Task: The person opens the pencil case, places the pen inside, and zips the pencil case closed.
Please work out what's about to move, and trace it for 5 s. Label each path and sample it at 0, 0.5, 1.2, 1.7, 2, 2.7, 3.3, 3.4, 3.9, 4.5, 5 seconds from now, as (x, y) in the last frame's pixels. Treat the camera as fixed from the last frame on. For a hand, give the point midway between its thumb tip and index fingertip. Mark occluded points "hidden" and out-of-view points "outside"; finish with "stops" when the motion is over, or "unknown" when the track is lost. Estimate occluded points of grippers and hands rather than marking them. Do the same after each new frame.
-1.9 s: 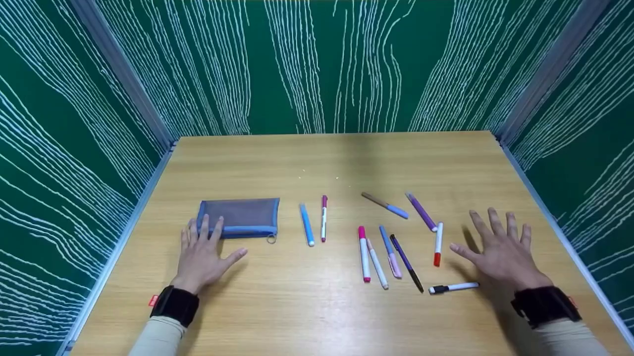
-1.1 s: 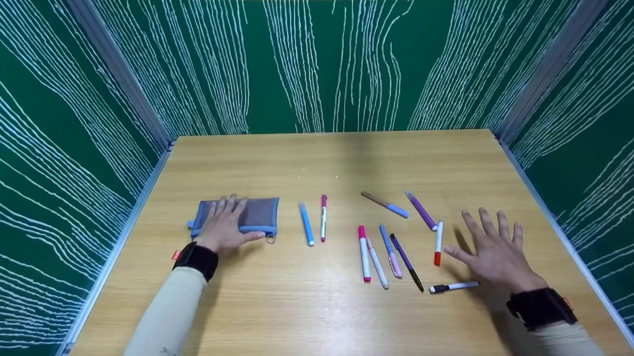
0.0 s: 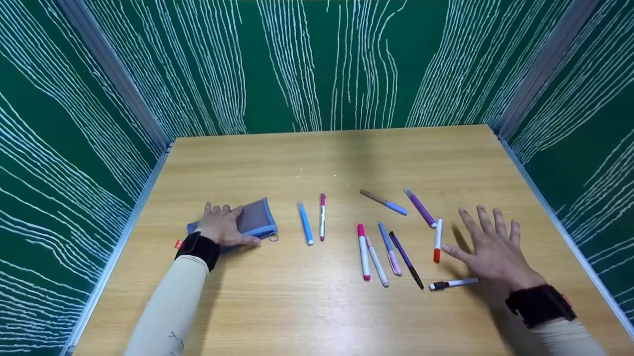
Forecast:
blue mesh pencil case: (238, 223) (244, 236) (252, 251) (259, 260) (264, 264) stops
left hand: (263, 222) (264, 230) (271, 239) (274, 247) (279, 253) (283, 255) (287, 255) (286, 254) (285, 251) (284, 249) (285, 259)

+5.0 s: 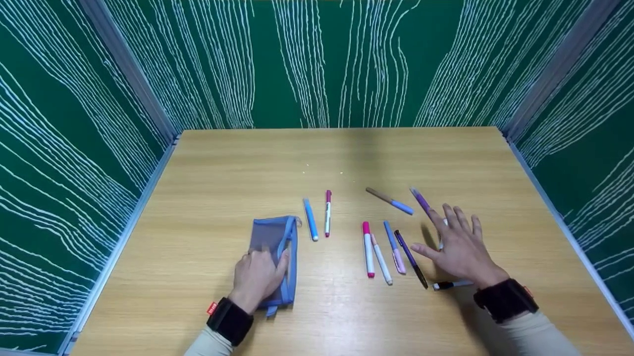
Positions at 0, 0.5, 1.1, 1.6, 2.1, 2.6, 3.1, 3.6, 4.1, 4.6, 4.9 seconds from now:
right hand: (434, 224) (410, 222) (383, 218) (363, 215) (341, 216) (329, 217) (327, 226) (326, 229) (331, 230) (334, 234) (330, 241)

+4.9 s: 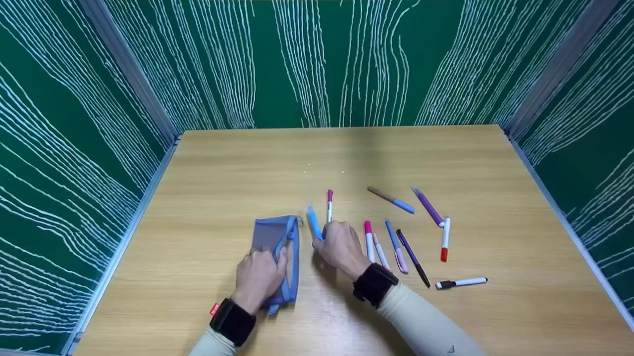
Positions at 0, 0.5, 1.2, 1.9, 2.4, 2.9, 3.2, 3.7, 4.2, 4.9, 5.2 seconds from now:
light blue pen: (315, 225) (306, 241) (288, 251) (263, 247) stops
right hand: (332, 240) (324, 256) (300, 267) (294, 269) (292, 262) (306, 254) (315, 242) (333, 221) (340, 213) (344, 217) (346, 217)

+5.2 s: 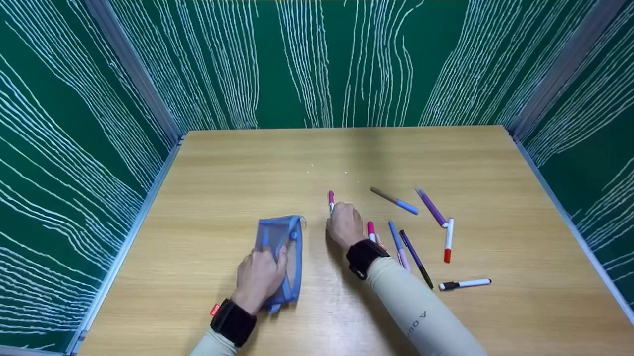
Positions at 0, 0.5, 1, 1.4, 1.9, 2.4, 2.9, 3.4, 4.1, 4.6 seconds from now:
thin white marker with magenta cap: (332, 208) (332, 209) (327, 215) (324, 220) (317, 230) (307, 243) (299, 255) (287, 257) hidden hidden
right hand: (348, 217) (350, 218) (339, 224) (335, 229) (329, 239) (321, 251) (313, 264) (298, 261) (295, 264) (297, 259)

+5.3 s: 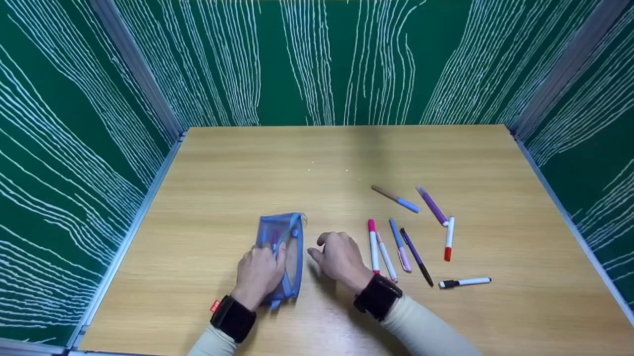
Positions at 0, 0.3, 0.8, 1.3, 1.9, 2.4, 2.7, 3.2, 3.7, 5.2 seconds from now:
thick white marker with pink cap: (373, 247) (373, 247) (373, 247) (373, 247) (371, 241) (369, 240) (363, 240) (343, 244) (324, 249) (287, 257)
right hand: (326, 246) (340, 242) (364, 239) (383, 244) (386, 247) (385, 246) (376, 245) (356, 245) (337, 249) (300, 254)

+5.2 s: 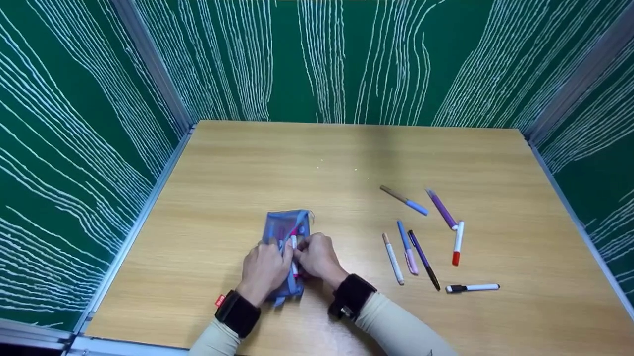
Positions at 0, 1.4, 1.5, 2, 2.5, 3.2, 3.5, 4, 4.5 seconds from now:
thick white marker with pink cap: (294, 254) (281, 245) stops
white pen with peach cap: (393, 259) (393, 259) (393, 259) (393, 259) (393, 259) (393, 259) (391, 253) (390, 253) (374, 252)
right hand: (306, 251) (316, 246) (320, 243) (346, 238) (376, 237) (404, 252) (406, 255) (409, 255) (385, 251)

